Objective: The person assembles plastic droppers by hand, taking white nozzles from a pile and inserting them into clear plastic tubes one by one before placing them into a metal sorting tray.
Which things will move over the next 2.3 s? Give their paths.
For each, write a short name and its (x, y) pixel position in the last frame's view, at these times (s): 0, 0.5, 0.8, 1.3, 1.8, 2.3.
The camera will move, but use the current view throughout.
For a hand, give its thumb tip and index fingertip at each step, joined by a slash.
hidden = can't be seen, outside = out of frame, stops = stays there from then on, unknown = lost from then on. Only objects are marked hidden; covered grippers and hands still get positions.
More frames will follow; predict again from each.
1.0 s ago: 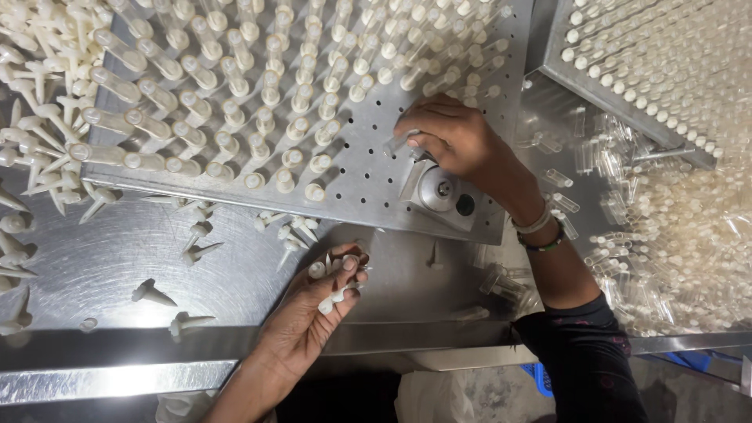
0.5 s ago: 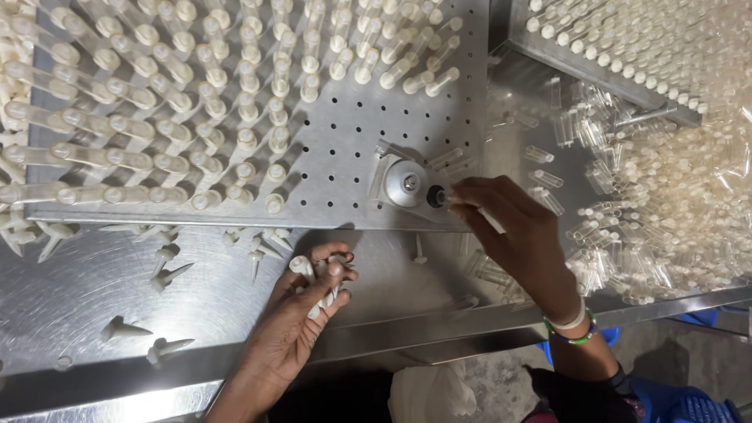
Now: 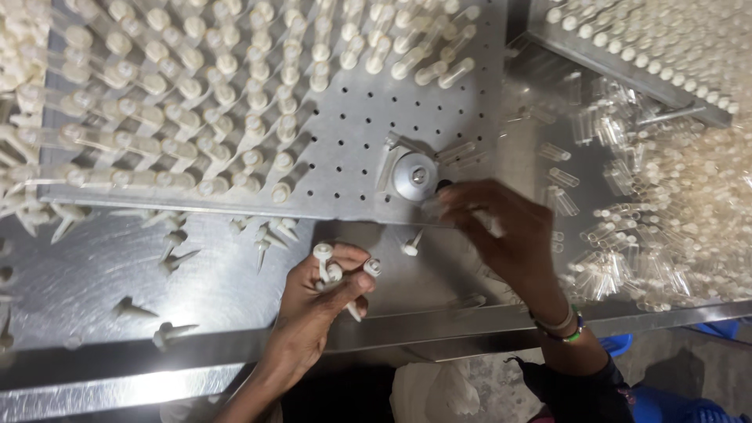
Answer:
bunch of white nozzles: (334, 276) (329, 277) (334, 285) (323, 276) (339, 286) (335, 294)
clear plastic tube: (435, 209) (391, 259) (390, 263) (401, 200) (327, 104) (330, 107)
white plastic nozzle: (372, 268) (364, 263) (365, 270) (375, 204) (326, 113) (326, 114)
left hand: (367, 278)/(364, 262) (351, 279)/(353, 249) (353, 281)/(350, 246) (342, 268)/(345, 249) (335, 271)/(358, 273) (340, 267)/(366, 261)
right hand: (445, 214)/(445, 199) (384, 266)/(388, 251) (379, 276)/(380, 257) (389, 218)/(386, 207) (363, 125)/(324, 98) (484, 184)/(478, 169)

